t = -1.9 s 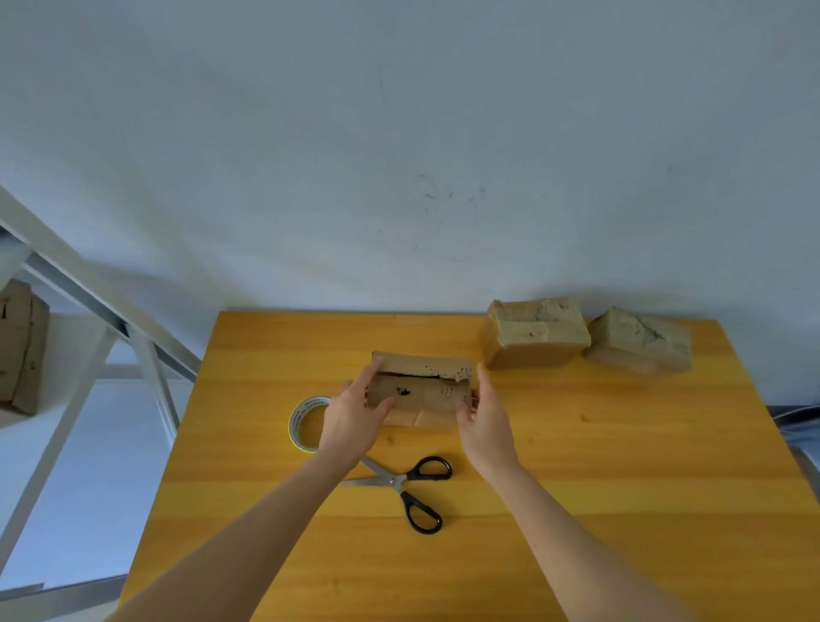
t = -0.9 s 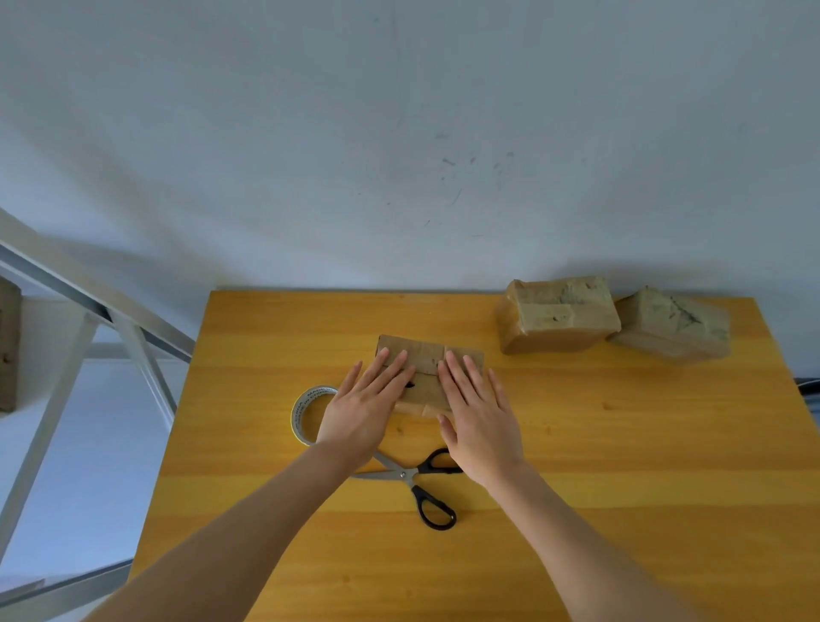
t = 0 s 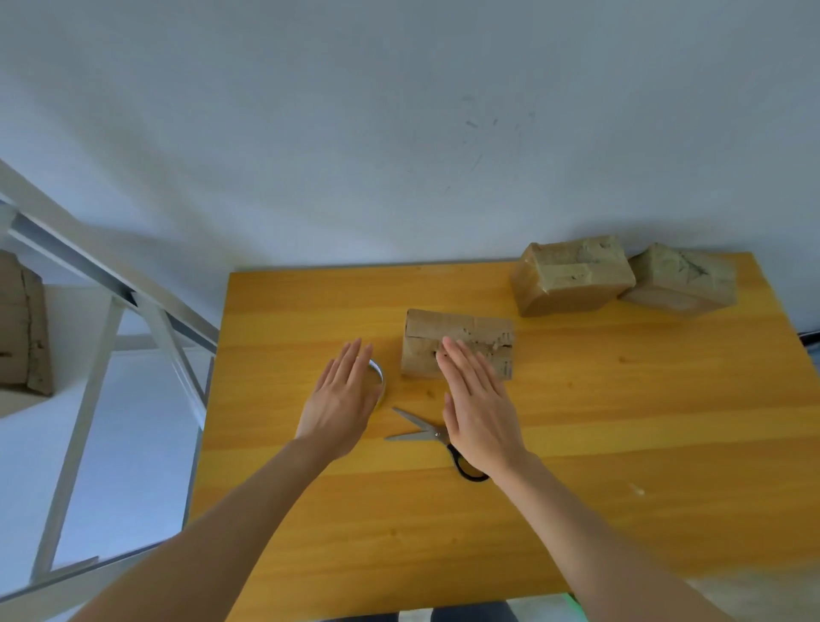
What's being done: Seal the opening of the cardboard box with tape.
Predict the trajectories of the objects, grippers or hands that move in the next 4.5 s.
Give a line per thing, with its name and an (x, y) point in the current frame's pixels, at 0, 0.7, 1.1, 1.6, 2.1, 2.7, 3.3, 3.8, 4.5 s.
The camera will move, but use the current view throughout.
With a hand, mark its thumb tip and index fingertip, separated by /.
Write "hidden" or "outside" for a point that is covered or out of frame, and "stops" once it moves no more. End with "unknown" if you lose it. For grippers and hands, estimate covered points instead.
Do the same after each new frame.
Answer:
yellow tape roll: (360, 386) (345, 385) (337, 362) (356, 339) (366, 339) (360, 347) (371, 345) (371, 347) (379, 355)
left hand: (377, 384)/(367, 345) (336, 416)/(337, 416) (332, 390)/(335, 379) (363, 366)/(364, 368) (370, 377)/(365, 380) (368, 375)/(359, 377) (375, 381)/(380, 375) (367, 380)/(361, 378) (370, 386)/(367, 387)
right hand: (448, 394)/(443, 351) (361, 376)/(375, 344) (358, 339)/(362, 316) (379, 313)/(385, 303) (385, 329)/(372, 332) (398, 354)/(371, 328) (359, 350)/(359, 341) (358, 363)/(357, 341) (368, 356)/(362, 344)

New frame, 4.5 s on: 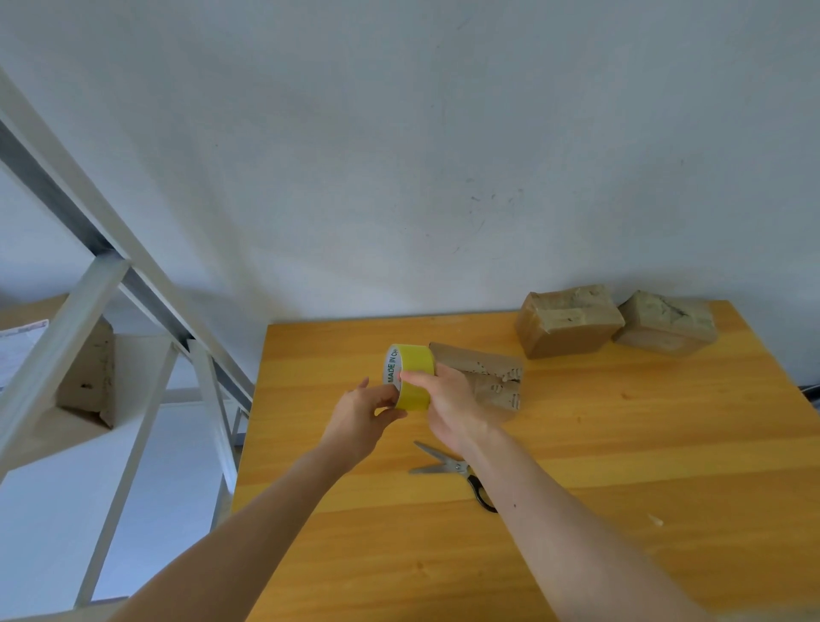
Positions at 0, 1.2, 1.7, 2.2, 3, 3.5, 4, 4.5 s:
yellow tape roll: (409, 377) (387, 342) (385, 336) (402, 363) (403, 357) (401, 333) (392, 330) (399, 331)
left hand: (399, 410)/(396, 410) (401, 379)/(369, 314) (397, 372)/(365, 308) (402, 380)/(403, 367) (401, 343)/(411, 355) (395, 356)/(404, 345) (396, 357)/(396, 348) (391, 346)/(402, 346)
right hand: (399, 378)/(394, 369) (394, 364)/(372, 322) (383, 351)/(380, 319) (407, 346)/(401, 345) (407, 343)/(405, 336) (409, 338)/(398, 331) (411, 328)/(406, 323) (409, 338)/(404, 331)

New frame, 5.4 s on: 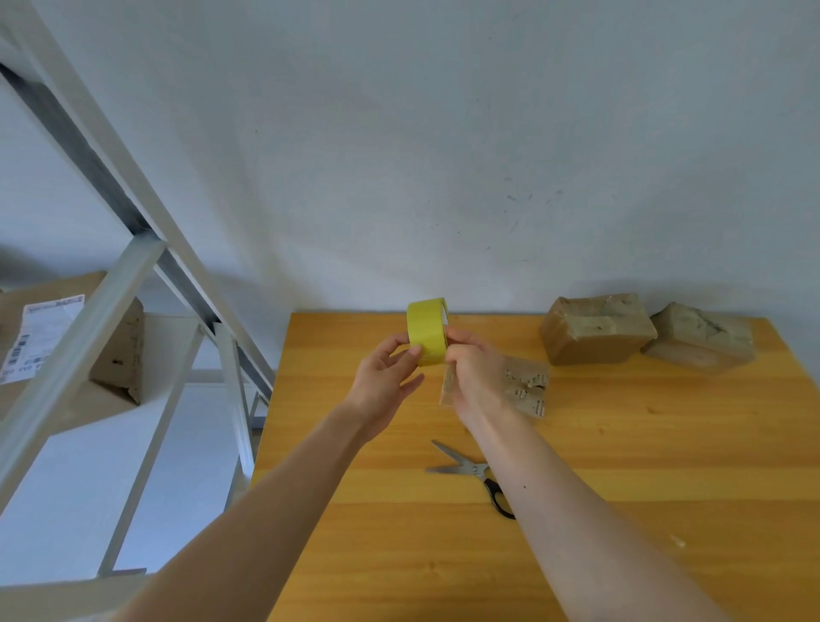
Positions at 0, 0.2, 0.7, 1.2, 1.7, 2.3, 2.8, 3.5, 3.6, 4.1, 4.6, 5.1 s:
yellow tape roll: (428, 331) (422, 331) (415, 343) (409, 347) (409, 349) (415, 351) (408, 351) (411, 367) (410, 367) (414, 377) (417, 386) (427, 389)
left hand: (421, 350)/(427, 345) (421, 347)/(423, 343) (436, 380)/(403, 313) (429, 384)/(398, 319) (429, 390)/(399, 323) (431, 392)/(404, 324) (423, 387)/(387, 306) (426, 390)/(406, 334) (427, 389)/(406, 332) (434, 397)/(411, 344) (434, 390)/(414, 353) (436, 381)/(410, 342)
right hand: (439, 360)/(435, 332) (427, 330)/(431, 319) (432, 333)/(429, 333) (438, 354)/(424, 336) (432, 343)/(427, 338) (443, 375)/(437, 347) (440, 341)/(434, 339) (449, 353)/(452, 332) (449, 353)/(446, 337) (453, 374)/(454, 376) (451, 359)/(454, 370) (441, 356)/(460, 337)

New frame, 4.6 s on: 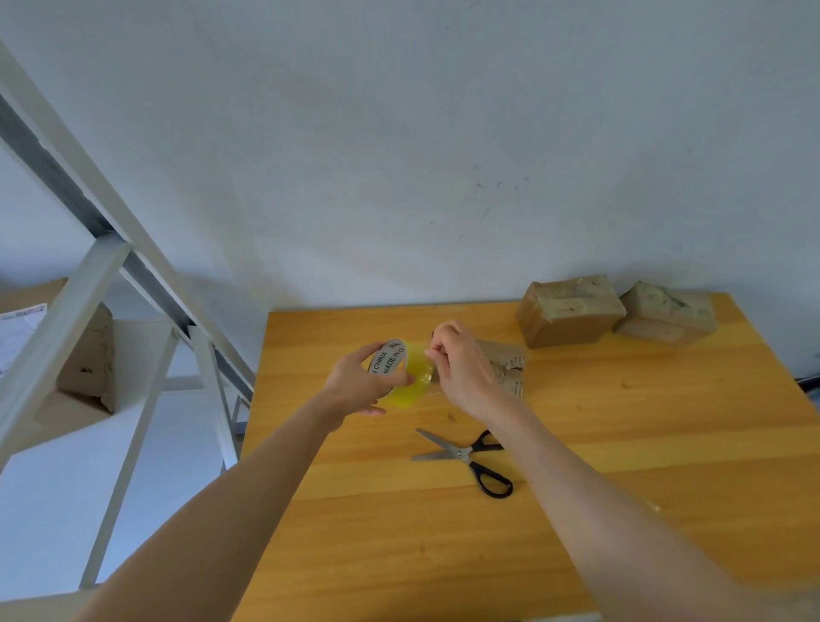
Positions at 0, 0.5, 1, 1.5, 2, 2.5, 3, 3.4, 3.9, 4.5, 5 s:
yellow tape roll: (398, 375) (408, 377) (410, 371) (409, 384) (402, 374) (396, 365) (403, 358) (395, 336) (396, 339) (399, 340) (399, 351)
left hand: (415, 377)/(394, 343) (416, 368)/(390, 333) (417, 363)/(403, 392) (418, 368)/(395, 384) (410, 348)/(378, 366) (419, 362)/(383, 369) (416, 340)/(384, 344) (430, 329)/(411, 320) (439, 341)/(397, 330) (442, 344)/(403, 335) (443, 350)/(406, 343)
right hand: (430, 346)/(433, 356) (420, 343)/(438, 324) (429, 346)/(429, 355) (444, 351)/(434, 358) (462, 323)/(455, 318) (493, 339)/(489, 334) (516, 343)/(514, 340) (527, 353)/(524, 354) (531, 363)/(530, 364) (530, 368)/(527, 371) (529, 360)/(526, 370)

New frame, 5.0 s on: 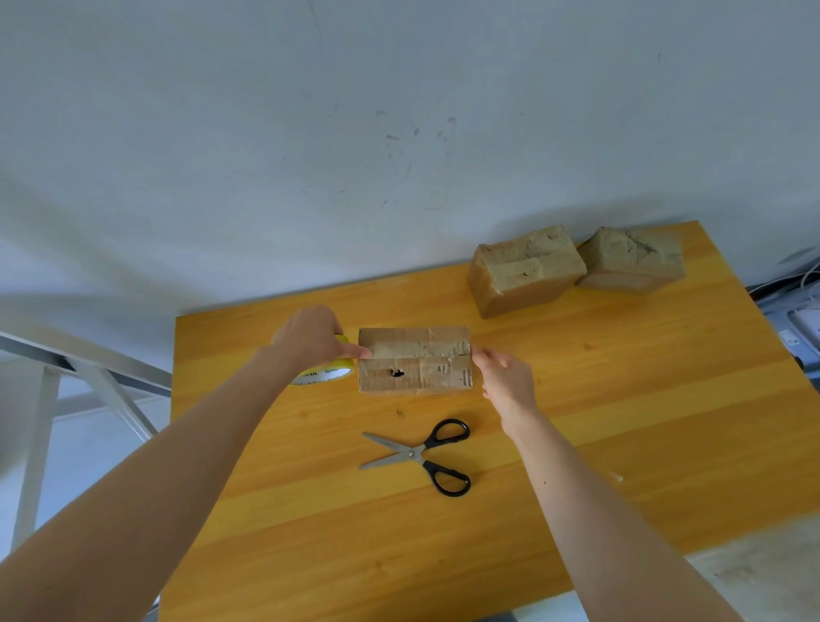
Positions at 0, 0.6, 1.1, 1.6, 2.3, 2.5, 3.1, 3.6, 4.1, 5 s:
small cardboard box with shipping label: (415, 359) (428, 368) (432, 365) (428, 360) (426, 369) stops
yellow tape roll: (322, 362) (339, 392) (341, 399) (326, 399) (328, 406) (331, 406) (328, 401) (326, 408) stops
black-handled scissors: (419, 453) (419, 453) (419, 453) (419, 453) (419, 453) (419, 453) (419, 453) (419, 453) (411, 474) (385, 459)
left hand: (376, 352)/(329, 352) (388, 370)/(339, 377) (369, 372)/(366, 358) (356, 395)/(359, 383) (357, 405)/(363, 394) (360, 406)/(366, 394) (357, 400)/(359, 398) (353, 408)/(360, 401) (352, 407)/(357, 378) (347, 408)/(338, 352)
right hand: (477, 345)/(477, 352) (434, 372)/(449, 337) (379, 400)/(390, 352) (380, 396)/(385, 351) (443, 477)/(440, 448) (405, 437)/(400, 407) (402, 419)/(370, 374) (442, 467)/(442, 434) (403, 507)/(432, 486) (368, 476)/(401, 490)

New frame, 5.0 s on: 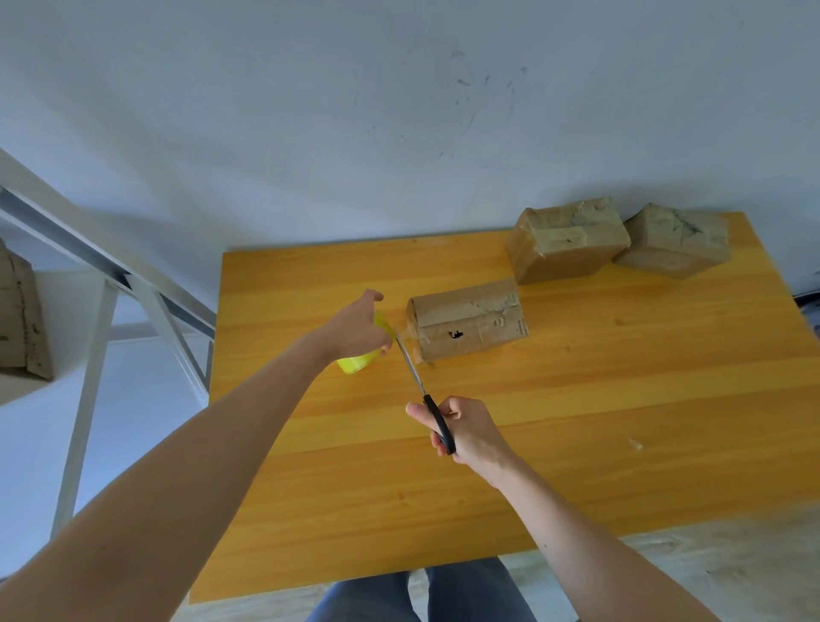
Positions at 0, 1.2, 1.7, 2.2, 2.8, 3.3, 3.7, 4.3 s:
yellow tape roll: (364, 344) (362, 332) (368, 342) (358, 332) (361, 308) (361, 284) (377, 272) (387, 273)
black-handled scissors: (424, 392) (432, 384) (423, 373) (426, 390) (416, 391) stops
left hand: (388, 346)/(380, 296) (377, 339)/(371, 305) (389, 348)/(378, 300) (364, 352)/(366, 296) (361, 307)/(368, 296) (366, 328)/(369, 310) (381, 323)/(366, 292) (398, 320)/(374, 246)
right hand: (406, 406)/(435, 424) (412, 398)/(449, 420) (403, 386)/(438, 403) (411, 406)/(452, 411) (434, 396)/(438, 390) (392, 352)/(400, 353) (387, 286)/(378, 274) (385, 285)/(381, 278)

